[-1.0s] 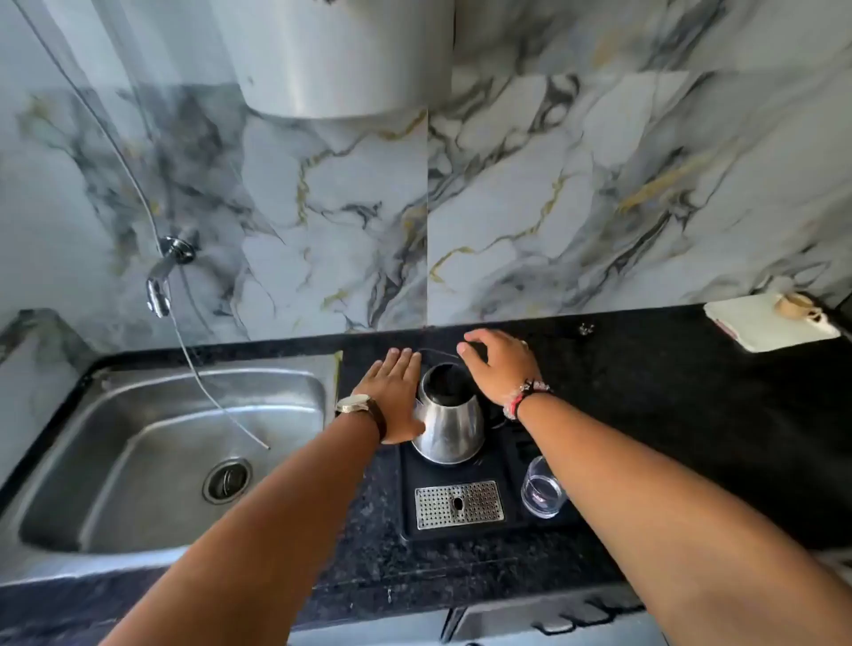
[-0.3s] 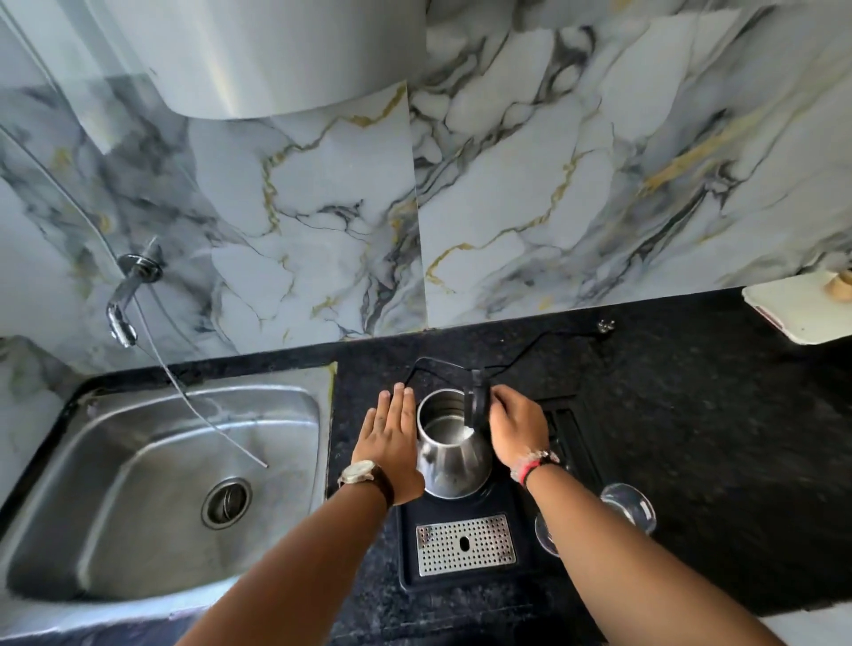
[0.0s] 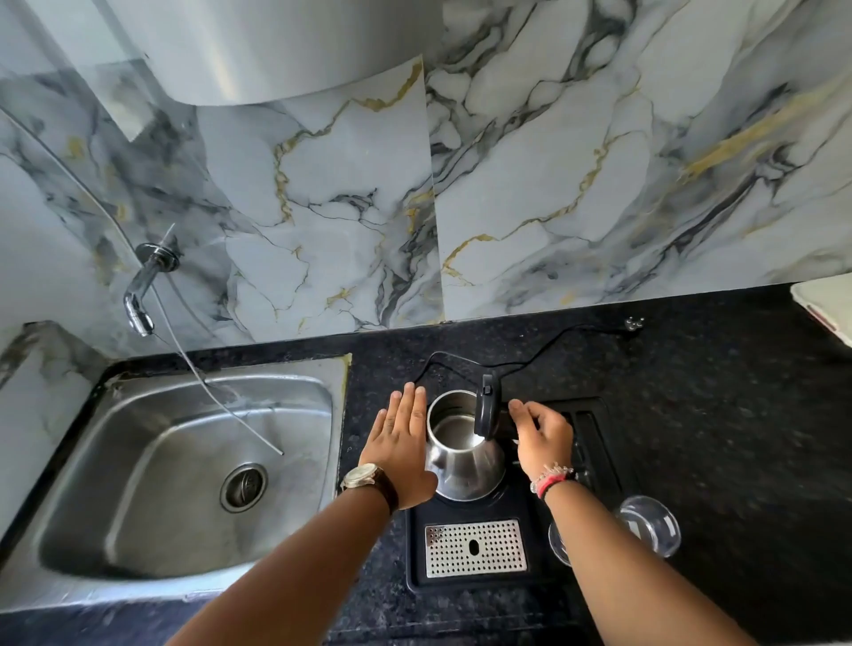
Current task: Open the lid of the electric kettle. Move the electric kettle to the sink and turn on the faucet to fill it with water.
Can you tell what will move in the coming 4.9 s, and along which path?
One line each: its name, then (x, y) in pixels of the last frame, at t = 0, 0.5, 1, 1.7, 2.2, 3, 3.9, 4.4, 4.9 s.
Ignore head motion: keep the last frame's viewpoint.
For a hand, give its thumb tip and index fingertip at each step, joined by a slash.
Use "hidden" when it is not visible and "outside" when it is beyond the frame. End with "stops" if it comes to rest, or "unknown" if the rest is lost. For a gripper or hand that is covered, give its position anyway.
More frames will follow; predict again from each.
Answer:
steel electric kettle with black lid: (465, 449) (397, 428) (215, 448) (169, 390) (150, 386) (160, 392) (155, 390) (158, 393) (144, 405)
left hand: (428, 468)/(416, 389) (373, 438)/(344, 361) (166, 426)/(170, 366) (149, 320)/(130, 326) (138, 372)/(158, 344) (156, 389)/(161, 352) (135, 319)/(146, 322) (139, 316)/(129, 323) (136, 395)/(139, 354)
right hand: (515, 398)/(519, 433) (454, 368)/(460, 406) (278, 392)/(282, 413) (222, 353)/(216, 376) (207, 346)/(205, 370) (216, 354)/(221, 379) (209, 351)/(208, 372) (210, 353)/(209, 372) (213, 367)/(223, 389)

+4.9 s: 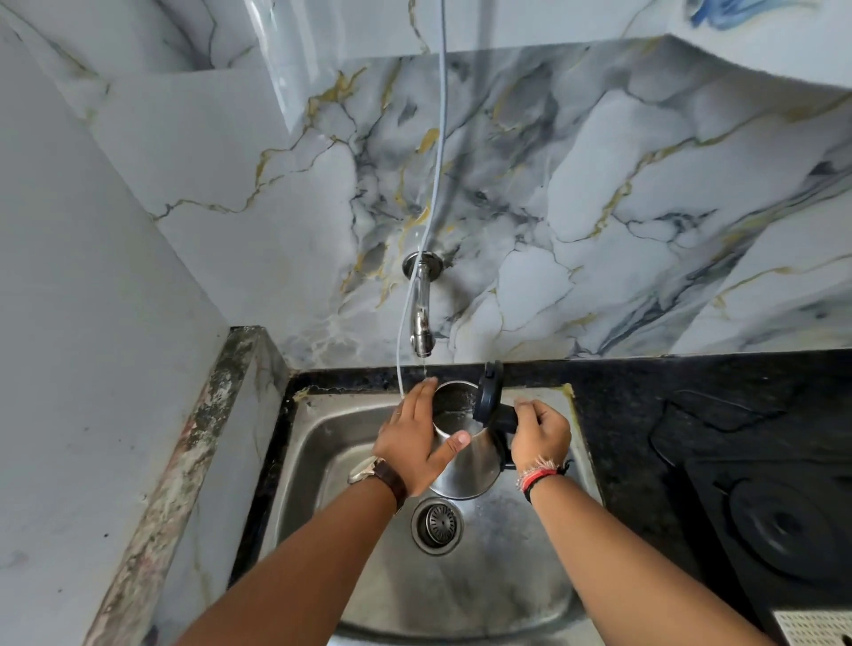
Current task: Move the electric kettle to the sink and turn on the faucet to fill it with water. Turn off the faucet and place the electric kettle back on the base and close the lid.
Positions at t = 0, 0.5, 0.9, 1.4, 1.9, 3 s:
steel electric kettle with black lid: (462, 442) (647, 500) outside outside outside outside
left hand: (467, 430)/(431, 378) (664, 493)/(610, 416) outside/(814, 439) outside outside/(833, 452) outside
right hand: (520, 400)/(517, 425) (723, 455)/(721, 496) outside outside outside outside

